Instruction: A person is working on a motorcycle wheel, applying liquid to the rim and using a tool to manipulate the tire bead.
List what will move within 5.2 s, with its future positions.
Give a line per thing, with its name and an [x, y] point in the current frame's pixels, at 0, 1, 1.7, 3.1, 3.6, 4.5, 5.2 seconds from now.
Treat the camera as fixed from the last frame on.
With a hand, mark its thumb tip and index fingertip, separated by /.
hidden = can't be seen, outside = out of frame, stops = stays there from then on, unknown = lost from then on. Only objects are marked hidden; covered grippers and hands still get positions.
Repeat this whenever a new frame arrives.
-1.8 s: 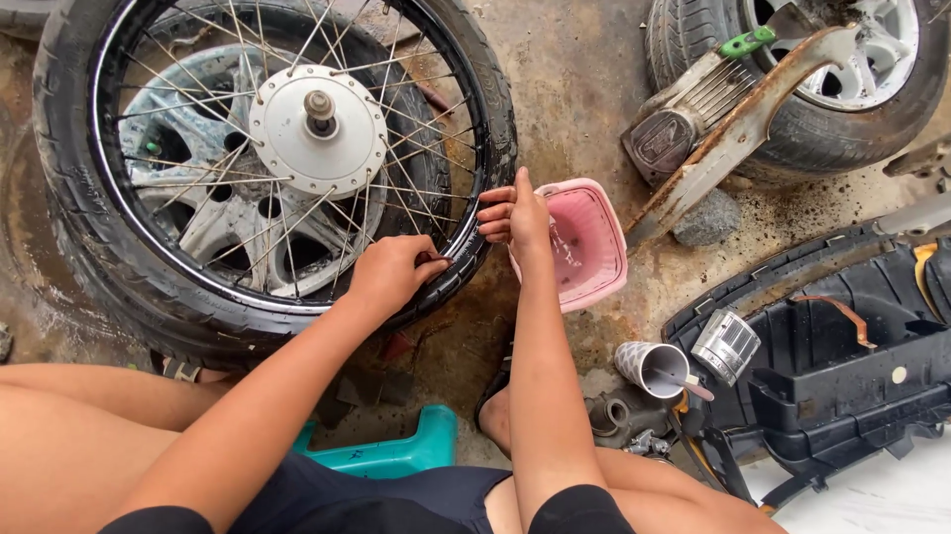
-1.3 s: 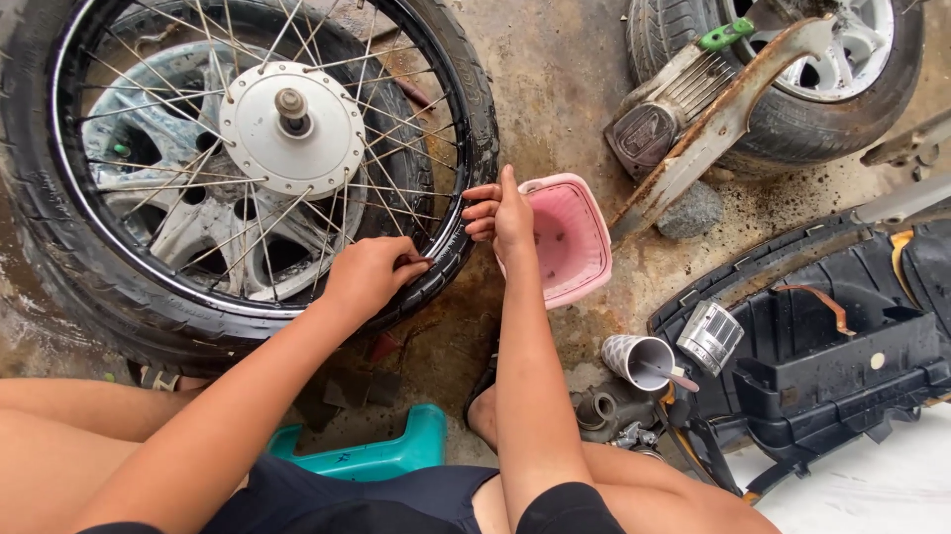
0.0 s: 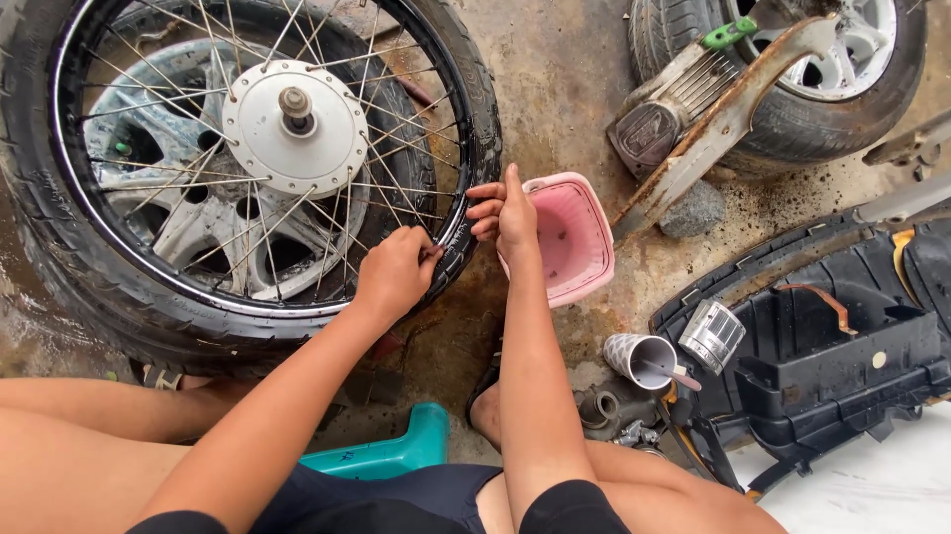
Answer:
small reddish-brown sandpaper piece: [426, 254] [426, 255] [451, 229] [421, 218] [414, 214] hidden hidden
left hand: [435, 252]/[428, 257] [435, 258]/[427, 255] [457, 225]/[445, 232] [448, 220]/[440, 216] [406, 211]/[410, 202] [413, 345]/[410, 278] [411, 339]/[412, 272]
right hand: [516, 165]/[470, 190] [517, 168]/[475, 193] [520, 169]/[476, 192] [515, 167]/[469, 193] [440, 241]/[435, 205] [464, 261]/[457, 248] [461, 267]/[456, 246]

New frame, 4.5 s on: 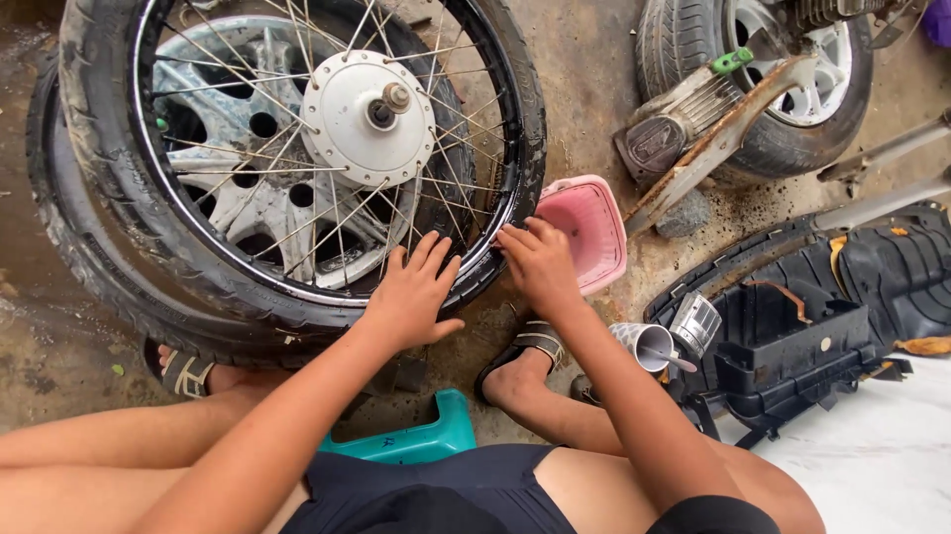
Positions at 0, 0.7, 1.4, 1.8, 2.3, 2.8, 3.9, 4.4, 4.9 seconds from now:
small reddish-brown sandpaper piece: hidden hidden hidden hidden [423, 293] hidden hidden hidden [463, 265]
left hand: [461, 325]/[457, 263] [457, 319]/[457, 257] [456, 322]/[456, 257] [391, 340]/[412, 275] [387, 339]/[389, 277] [404, 342]/[403, 278] [425, 338]/[423, 259] [422, 332]/[425, 249] [419, 333]/[421, 248]
right hand: [504, 248]/[498, 235] [501, 254]/[496, 234] [503, 254]/[496, 234] [461, 298]/[454, 279] [432, 306]/[425, 289] [439, 307]/[432, 294] [470, 280]/[467, 266] [475, 277]/[470, 263] [466, 273]/[462, 261]

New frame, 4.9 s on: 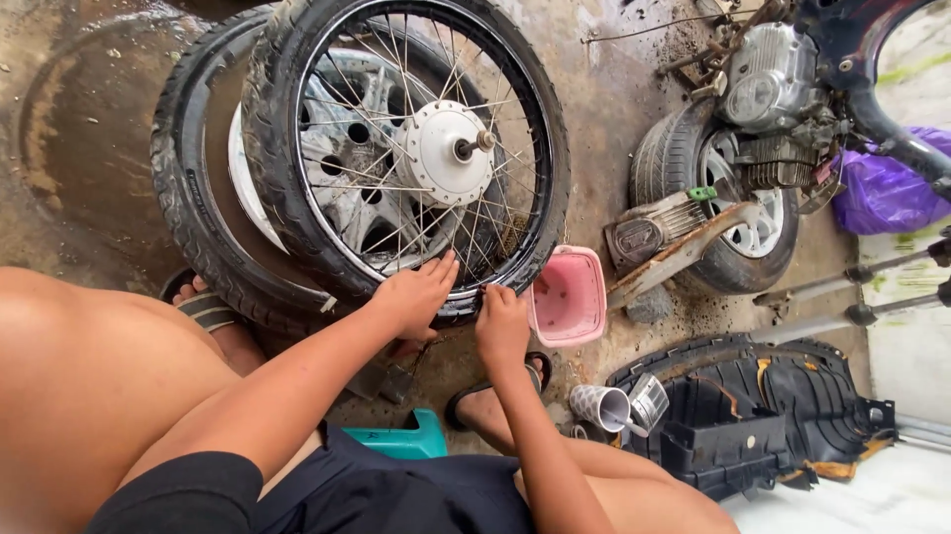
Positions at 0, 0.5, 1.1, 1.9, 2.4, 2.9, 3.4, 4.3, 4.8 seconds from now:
left hand: [432, 339]/[455, 267] [433, 338]/[459, 268] [434, 340]/[460, 269] [433, 339]/[460, 269] [432, 337]/[461, 287] [410, 337]/[426, 284] [421, 341]/[456, 265] [422, 339]/[458, 263] [423, 338]/[462, 260]
right hand: [485, 298]/[484, 287] [488, 301]/[487, 291] [479, 314]/[475, 304] [463, 316]/[460, 300] [473, 315]/[470, 303] [479, 310]/[474, 298] [491, 300]/[490, 288] [495, 290]/[498, 272] [466, 304]/[477, 279]

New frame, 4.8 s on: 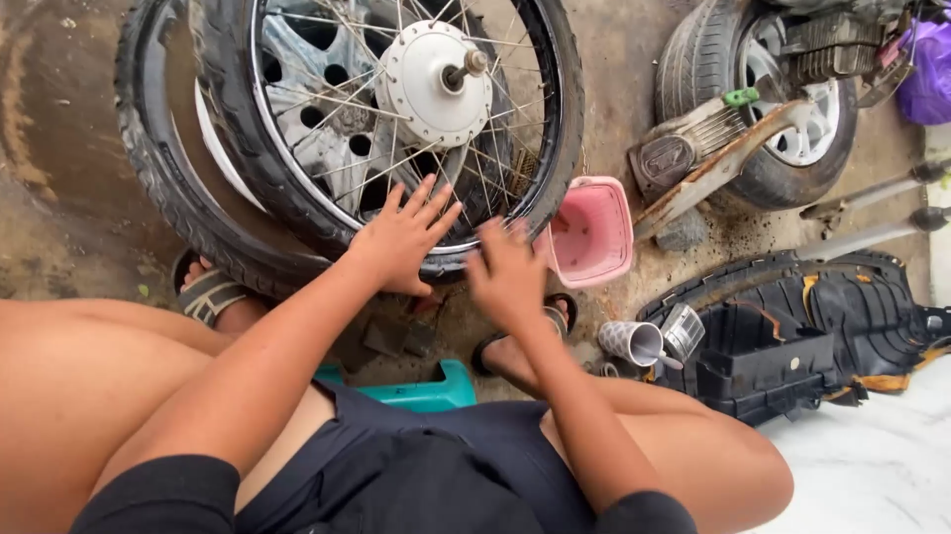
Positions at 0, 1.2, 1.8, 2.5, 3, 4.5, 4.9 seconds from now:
right hand: [471, 254]/[479, 227] [487, 243]/[503, 220] [476, 254]/[481, 230] [432, 289]/[448, 252] [468, 249]/[487, 229] [504, 244]/[507, 230] [505, 246]/[508, 230]

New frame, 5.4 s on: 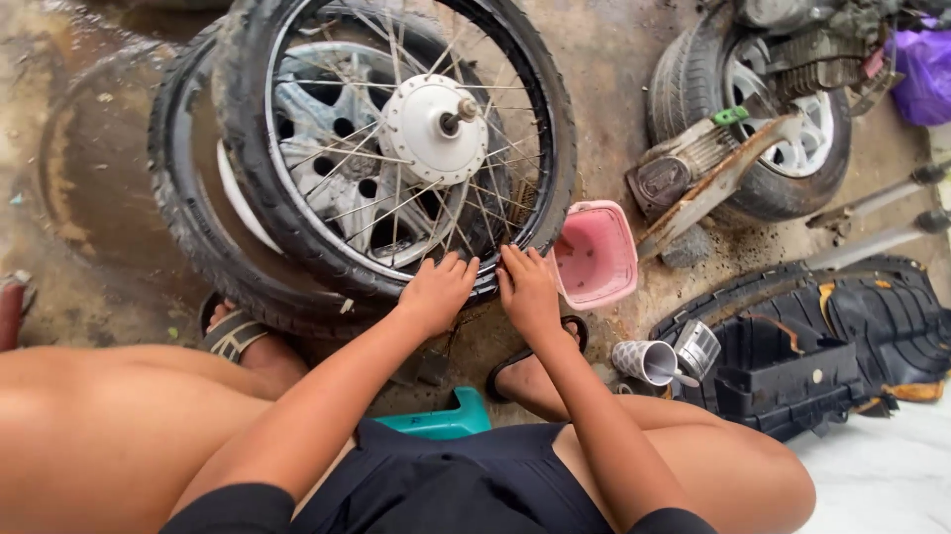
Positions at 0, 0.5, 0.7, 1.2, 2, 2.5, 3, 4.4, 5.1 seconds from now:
left hand: [454, 316]/[475, 261] [413, 323]/[436, 276] [417, 324]/[436, 273] [429, 318]/[431, 273] [431, 324]/[436, 272] [432, 323]/[436, 273] [432, 322]/[436, 272] [439, 328]/[437, 274] [423, 315]/[453, 244]
right hand: [498, 271]/[500, 248] [496, 273]/[492, 260] [512, 263]/[513, 247] [511, 258]/[512, 240] [502, 264]/[501, 248] [508, 263]/[509, 244] [501, 264]/[503, 245] [423, 322]/[461, 272] [413, 311]/[454, 273]

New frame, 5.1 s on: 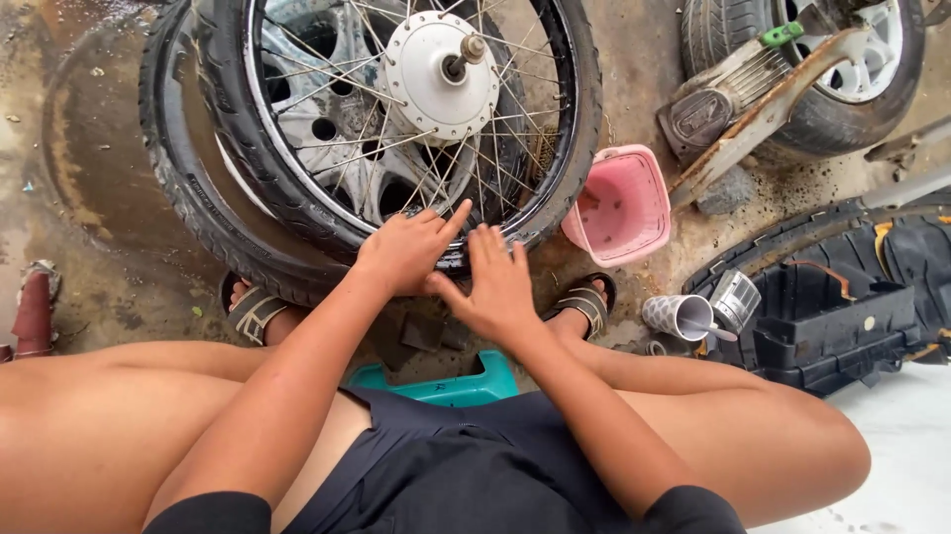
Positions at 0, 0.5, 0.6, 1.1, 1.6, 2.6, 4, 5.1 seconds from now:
small reddish-brown sandpaper piece: hidden hidden hidden hidden hidden [462, 247] [451, 230] [465, 231]
left hand: [441, 280]/[467, 203] [450, 253]/[473, 195] [443, 289]/[468, 198] [452, 275]/[468, 201] [453, 272]/[470, 209] [464, 262]/[461, 248] [457, 247]/[453, 220] [473, 249]/[464, 227]
right hand: [428, 278]/[470, 234] [421, 279]/[458, 238] [460, 254]/[489, 227] [426, 274]/[460, 226] [416, 276]/[444, 228] [621, 191]/[610, 206] [515, 196]/[516, 212] [546, 177]/[588, 177]

